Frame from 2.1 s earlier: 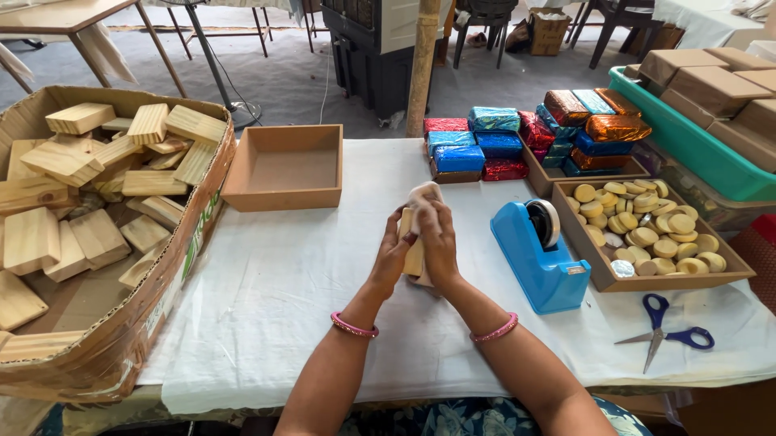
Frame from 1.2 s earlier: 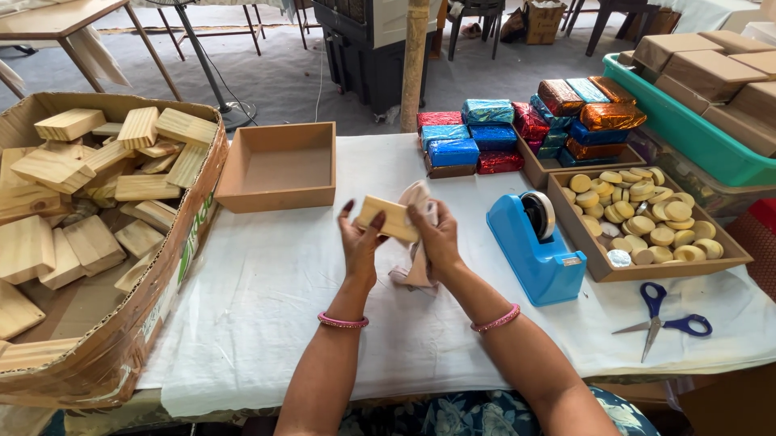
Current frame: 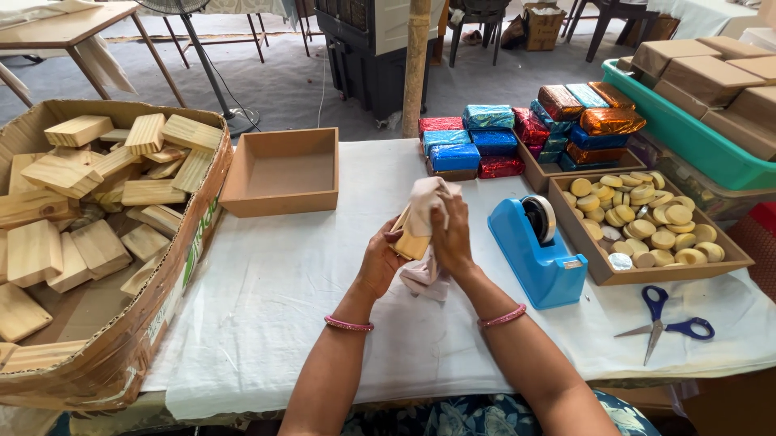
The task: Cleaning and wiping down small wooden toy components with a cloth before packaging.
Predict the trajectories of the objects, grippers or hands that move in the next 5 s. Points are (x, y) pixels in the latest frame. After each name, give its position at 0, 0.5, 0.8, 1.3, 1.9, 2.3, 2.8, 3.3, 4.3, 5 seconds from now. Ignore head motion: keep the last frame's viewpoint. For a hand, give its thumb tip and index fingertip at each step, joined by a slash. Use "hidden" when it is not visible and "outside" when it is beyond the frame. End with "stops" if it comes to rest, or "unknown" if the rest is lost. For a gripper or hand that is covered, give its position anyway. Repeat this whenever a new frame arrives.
wooden block with swivel lid: (411, 235) (381, 204) (372, 205) (379, 218) (408, 233) (397, 220) (400, 214) (381, 213) (392, 224) (388, 209)
pale pink cloth: (427, 228) (389, 222) (414, 248) (418, 238) (421, 235) (428, 218) (415, 250) (398, 244) (420, 210) (418, 226)
left hand: (394, 228)/(409, 214) (367, 220)/(377, 204) (351, 214)/(360, 200) (374, 218)/(377, 200) (402, 221)/(411, 208) (377, 217)/(394, 210) (392, 221)/(391, 203) (369, 214)/(378, 201) (393, 229)/(388, 196) (364, 213)/(386, 212)
right hand: (431, 209)/(435, 190) (401, 241)/(391, 227) (421, 218)/(421, 214) (418, 233)/(412, 211) (416, 215)/(420, 188) (418, 220)/(420, 192) (407, 233)/(403, 217) (397, 254)/(388, 240) (414, 228)/(415, 194) (415, 231)/(414, 214)

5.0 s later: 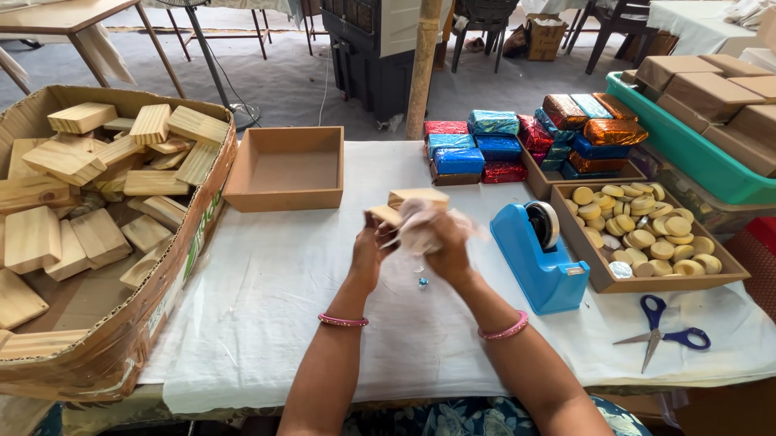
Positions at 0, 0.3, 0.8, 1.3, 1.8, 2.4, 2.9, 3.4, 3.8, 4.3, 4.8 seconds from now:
wooden block with swivel lid: (394, 211) (407, 213) (368, 217) (385, 229) (414, 209) (376, 206) (396, 217) (400, 229) (403, 241) (389, 204) (393, 226)
pale pink cloth: (424, 229) (395, 235) (404, 234) (418, 214) (406, 241) (405, 251) (415, 246) (429, 215) (426, 209) (388, 239) (416, 239)
left hand: (370, 214)/(391, 214) (366, 214)/(391, 205) (340, 214)/(356, 196) (371, 213)/(390, 200) (355, 209)/(388, 211) (369, 211)/(362, 191) (396, 222)/(386, 196) (396, 221)/(393, 194) (408, 228)/(405, 200) (355, 212)/(377, 195) (375, 217)/(387, 208)
right hand: (421, 234)/(422, 216) (386, 269)/(383, 233) (401, 254)/(396, 229) (403, 234)/(416, 196) (406, 251)/(399, 236) (401, 261)/(399, 239) (411, 240)/(407, 222) (419, 224)/(431, 192) (419, 228)/(436, 192) (388, 268)/(375, 243) (413, 231)/(410, 213)

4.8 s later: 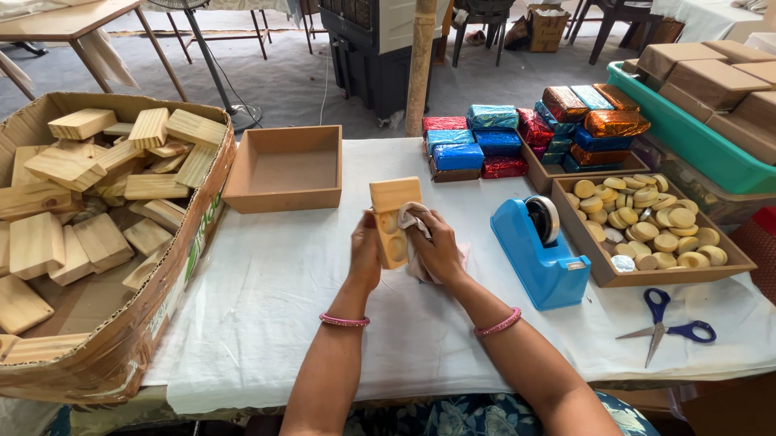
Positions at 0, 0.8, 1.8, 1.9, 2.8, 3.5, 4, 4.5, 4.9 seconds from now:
wooden block with swivel lid: (393, 224) (405, 229) (374, 213) (388, 225) (405, 222) (408, 225) (402, 222) (348, 218) (376, 231)
pale pink cloth: (416, 236) (428, 259) (399, 222) (418, 209) (417, 230) (421, 246) (420, 238) (413, 264) (415, 269)
left hand: (374, 215)/(387, 206) (418, 255)/(408, 226) (366, 218)/(395, 216) (375, 218)/(397, 214) (409, 248)/(408, 201) (410, 246)/(411, 204) (403, 246)/(401, 209) (350, 209)/(356, 210) (364, 213)/(381, 226)
right hand: (413, 228)/(410, 210) (409, 234)/(409, 218) (384, 252)/(391, 211) (404, 227)/(414, 192) (424, 234)/(418, 222) (425, 231)/(425, 218) (426, 232)/(414, 217) (395, 263)/(388, 249) (386, 246)/(388, 241)

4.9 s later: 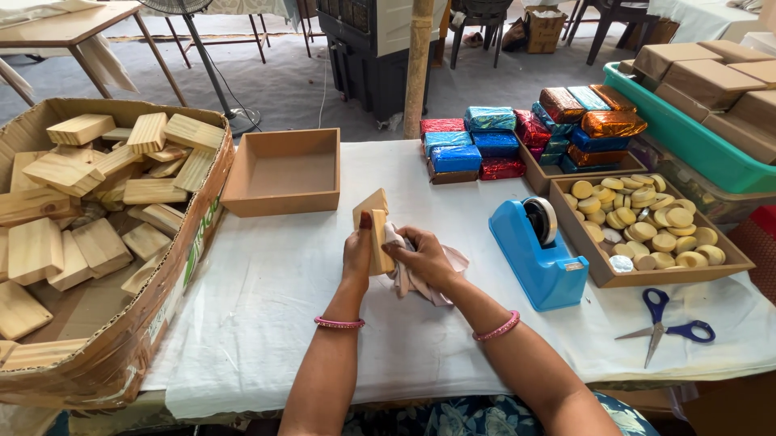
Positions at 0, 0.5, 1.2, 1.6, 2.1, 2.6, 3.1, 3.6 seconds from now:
wooden block with swivel lid: (376, 231) (373, 206) (392, 213) (392, 225) (394, 225) (384, 217) (378, 222) (366, 207)
pale pink cloth: (415, 269) (405, 253) (410, 256) (421, 203) (427, 203) (412, 254) (413, 271) (395, 247)
left hand: (364, 214)/(381, 226) (358, 214)/(363, 213) (377, 218)/(386, 202) (376, 216)/(393, 211) (374, 217)/(394, 213) (374, 217)/(377, 198) (365, 216)/(368, 197) (353, 212)/(358, 197)
right hand: (386, 246)/(388, 241) (387, 264)/(389, 250) (405, 247)/(401, 234) (406, 229)/(408, 202) (418, 229)/(414, 204) (404, 249)/(392, 233) (394, 263)/(382, 250) (394, 263)/(376, 250)

